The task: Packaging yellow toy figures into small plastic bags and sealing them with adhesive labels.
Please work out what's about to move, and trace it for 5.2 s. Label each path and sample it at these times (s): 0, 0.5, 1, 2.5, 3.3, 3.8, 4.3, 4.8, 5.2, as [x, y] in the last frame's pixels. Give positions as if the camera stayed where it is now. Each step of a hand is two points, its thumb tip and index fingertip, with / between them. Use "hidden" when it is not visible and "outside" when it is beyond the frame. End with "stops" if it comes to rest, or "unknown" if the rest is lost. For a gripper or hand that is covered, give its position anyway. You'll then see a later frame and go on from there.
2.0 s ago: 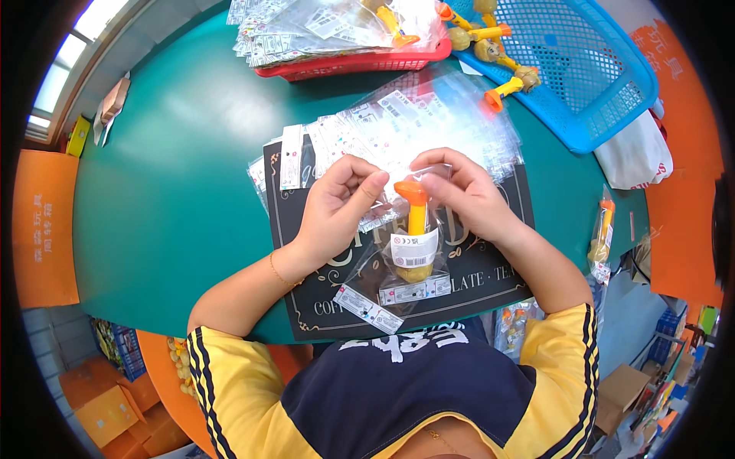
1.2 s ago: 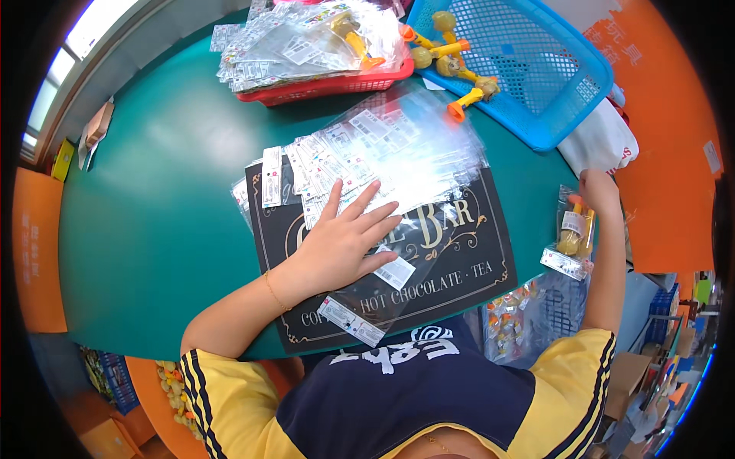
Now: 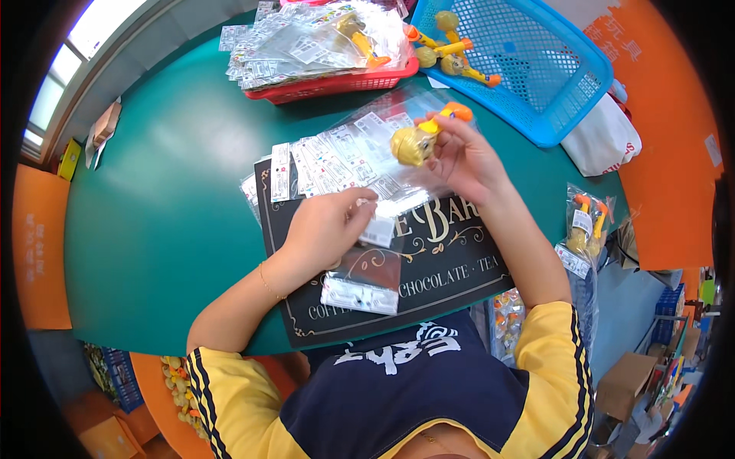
yellow toy figure with orange base: [428, 132] [411, 135] [399, 136] [389, 169] [383, 192] [384, 201] [373, 223] [366, 226] [359, 183]
clear plastic bag with barcode and header card: [371, 255] [388, 263] [388, 263] [356, 266] [372, 276] [376, 276] [372, 270] [373, 275] [369, 230]
left hand: [372, 212]/[371, 202] [375, 201]/[362, 179] [371, 207]/[362, 193] [364, 184]/[362, 171] [359, 192]/[372, 180] [358, 194]/[369, 180] [338, 184]/[345, 168] [346, 189]/[347, 175] [341, 140]/[347, 128]
right hand: [444, 119]/[429, 116] [416, 136]/[413, 127] [405, 120]/[395, 124] [401, 171]/[392, 157] [395, 168]/[383, 166] [383, 191]/[367, 146] [370, 193]/[357, 182] [378, 206]/[361, 186] [376, 173]/[357, 148]

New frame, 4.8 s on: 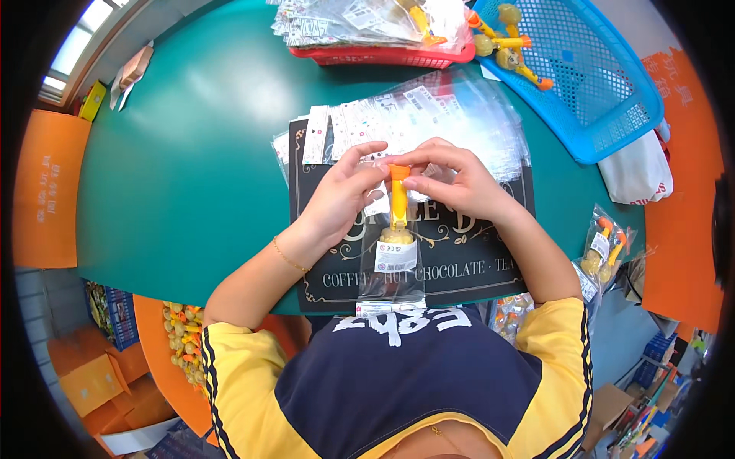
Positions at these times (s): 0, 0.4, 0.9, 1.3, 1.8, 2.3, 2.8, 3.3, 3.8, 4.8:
yellow toy figure with orange base: [399, 207] [401, 169] [396, 187] [401, 202] [410, 210] [411, 218] [409, 210] [405, 208] [404, 205] [396, 190]
clear plastic bag with barcode and header card: [394, 252] [398, 208] [400, 222] [404, 217] [410, 220] [412, 232] [408, 217] [405, 215] [404, 214] [394, 202]
left hand: [382, 163]/[384, 149] [386, 114]/[392, 102] [385, 151]/[394, 128] [392, 132]/[393, 116] [386, 152]/[390, 126] [406, 242]/[417, 202] [363, 160]/[335, 128] [367, 148]/[364, 141] [364, 151]/[373, 147] [342, 133]/[355, 134]
right hand: [412, 186]/[398, 163] [416, 153]/[402, 125] [413, 162]/[396, 146] [405, 164]/[396, 160] [408, 163]/[404, 157] [434, 137]/[438, 120] [412, 147]/[408, 124] [403, 145]/[390, 118] [383, 150]/[369, 136] [583, 253]/[585, 248]

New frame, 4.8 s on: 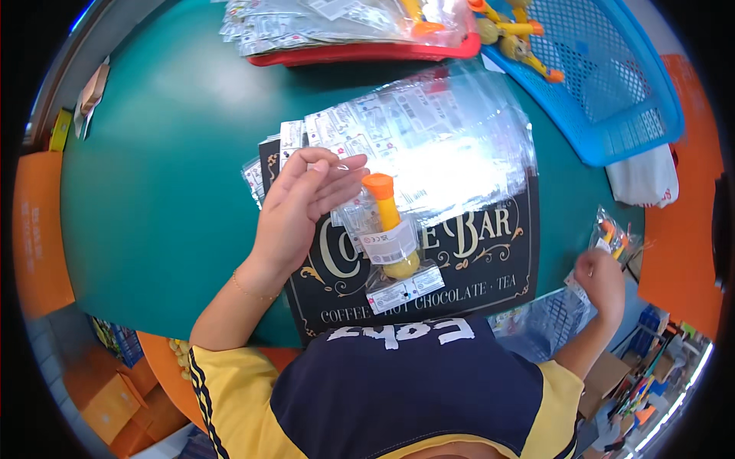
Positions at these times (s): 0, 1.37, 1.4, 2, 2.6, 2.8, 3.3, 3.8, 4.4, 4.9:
yellow toy figure with orange base: [390, 226] [392, 230] [392, 230] [442, 254] [420, 257] [427, 260] [435, 267] [385, 246] [369, 237] [357, 231]
clear plastic bag with barcode and header card: [389, 242] [388, 240] [388, 243] [433, 266] [416, 269] [423, 271] [431, 278] [379, 259] [363, 251] [350, 245]
left hand: [320, 163]/[337, 161] [380, 137]/[398, 136] [384, 136]/[402, 135] [434, 172]/[439, 164] [403, 193]/[405, 190] [416, 194]/[415, 195] [432, 200]/[429, 200] [407, 182]/[408, 177] [388, 171]/[393, 168] [381, 168]/[381, 155]
right hand: [585, 262]/[587, 256] [594, 307]/[587, 295] [607, 296]/[599, 283] [479, 227]/[471, 223] [465, 239]/[459, 235] [471, 240]/[467, 240] [483, 245]/[482, 245] [514, 278]/[506, 280] [501, 253]/[502, 251] [437, 268]/[441, 258]

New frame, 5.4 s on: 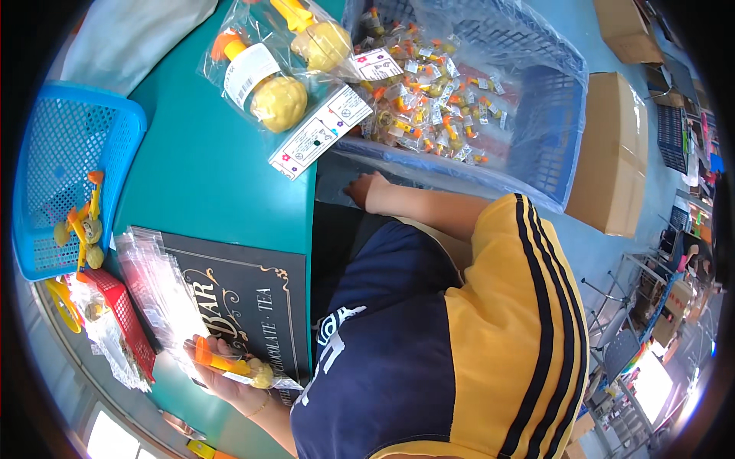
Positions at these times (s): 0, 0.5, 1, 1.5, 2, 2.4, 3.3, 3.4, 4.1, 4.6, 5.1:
left hand: [191, 355]/[188, 339] [190, 351]/[193, 348] [198, 351]/[203, 341] [207, 356]/[200, 340] [205, 356]/[200, 339] [202, 355]/[201, 343] [207, 356]/[205, 347] [203, 355]/[203, 346] [199, 356]/[197, 347] [202, 352]/[197, 338] [213, 354]/[211, 354]
right hand: [360, 197]/[358, 193] [258, 366]/[246, 351] [201, 328]/[200, 325] [202, 337]/[198, 318] [211, 333]/[205, 325] [202, 339]/[199, 333] [212, 344]/[206, 343] [203, 338]/[192, 331] [201, 339]/[196, 331] [199, 322]/[197, 321] [202, 317]/[205, 329]

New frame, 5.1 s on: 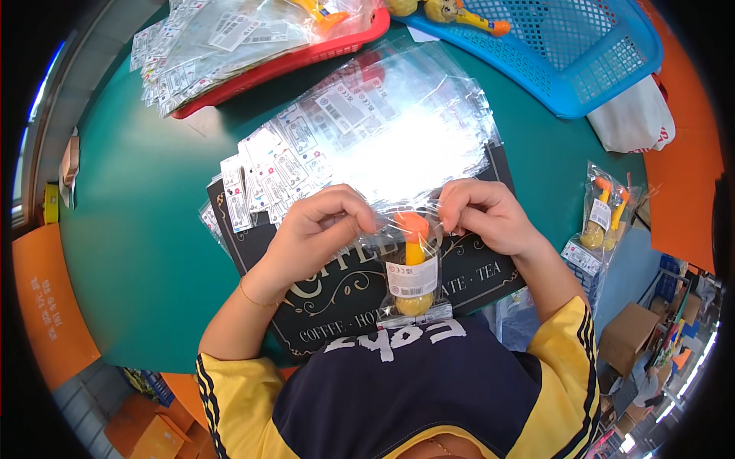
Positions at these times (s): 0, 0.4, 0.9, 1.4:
left hand: [360, 227]/[371, 229] [359, 214]/[371, 219] [370, 219]/[373, 216] [376, 224]/[375, 201]
right hand: [452, 216]/[449, 227] [451, 214]/[447, 227] [452, 210]/[453, 222] [448, 200]/[445, 164]

